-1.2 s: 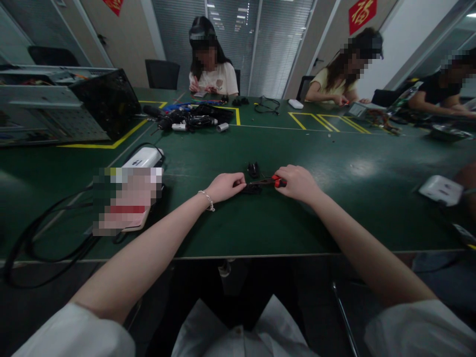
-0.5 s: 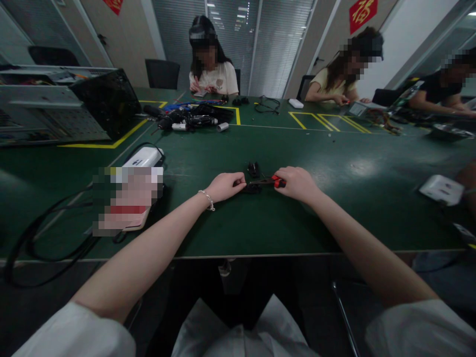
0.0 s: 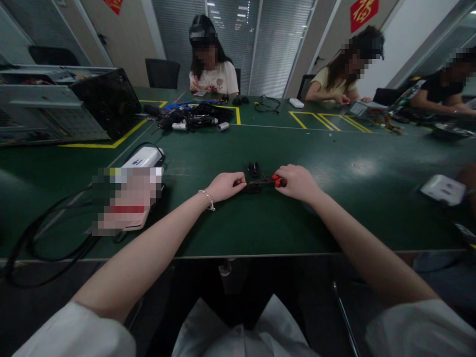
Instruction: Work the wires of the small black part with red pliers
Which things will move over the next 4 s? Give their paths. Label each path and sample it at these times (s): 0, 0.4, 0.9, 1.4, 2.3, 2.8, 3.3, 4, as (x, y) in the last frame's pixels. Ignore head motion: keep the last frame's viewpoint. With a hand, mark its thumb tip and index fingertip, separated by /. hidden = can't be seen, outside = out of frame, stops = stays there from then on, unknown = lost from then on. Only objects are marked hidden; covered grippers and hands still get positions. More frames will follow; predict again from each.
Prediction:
red-handled needle-nose pliers: (274, 180) (274, 181) (274, 180) (274, 180) (273, 180) (280, 172) (282, 173) (295, 161)
right hand: (276, 185)/(277, 180) (277, 186)/(276, 180) (280, 184)/(276, 177) (280, 186)/(277, 178) (279, 186)/(276, 179) (281, 179)/(281, 173) (291, 175)/(284, 169) (298, 168)/(294, 162)

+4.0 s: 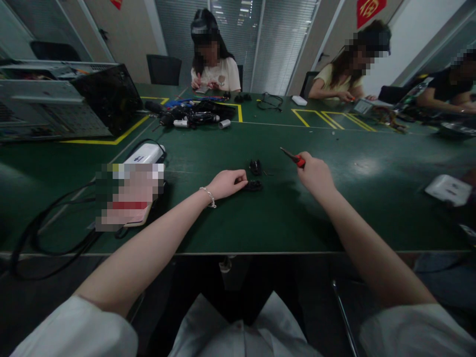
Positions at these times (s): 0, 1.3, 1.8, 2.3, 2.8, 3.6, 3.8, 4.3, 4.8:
red-handled needle-nose pliers: (297, 160) (307, 161) (299, 158) (296, 157) (276, 175) stops
right hand: (300, 166)/(296, 160) (302, 154)/(292, 160) (297, 158)/(288, 156) (292, 167)/(287, 151) (282, 180)/(275, 170) (282, 179)/(278, 170) stops

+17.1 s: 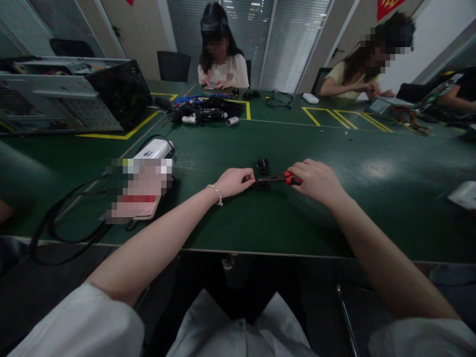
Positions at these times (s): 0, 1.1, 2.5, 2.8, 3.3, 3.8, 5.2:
red-handled needle-nose pliers: (286, 178) (286, 179) (297, 172) (299, 172) (308, 155) (311, 160) (312, 159)
right hand: (292, 181)/(289, 174) (290, 182)/(288, 176) (301, 178)/(300, 173) (304, 177)/(300, 170) (305, 166)/(299, 155) (313, 164)/(296, 153) (319, 150)/(299, 160)

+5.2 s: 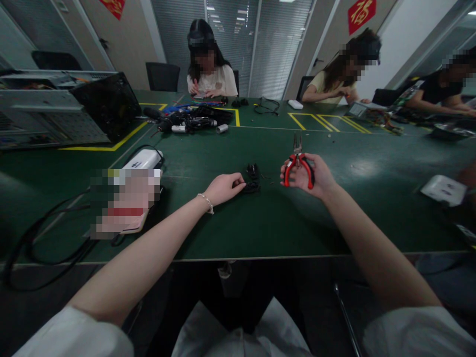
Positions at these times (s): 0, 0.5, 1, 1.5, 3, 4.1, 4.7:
red-handled needle-nose pliers: (297, 163) (296, 162) (306, 159) (303, 160) (307, 161) (279, 173) (274, 178)
right hand: (303, 154)/(286, 164) (304, 153)/(285, 157) (312, 151)/(293, 153) (303, 155)/(302, 152) (315, 151)/(309, 155) (284, 179)/(279, 169) (281, 182)/(274, 172)

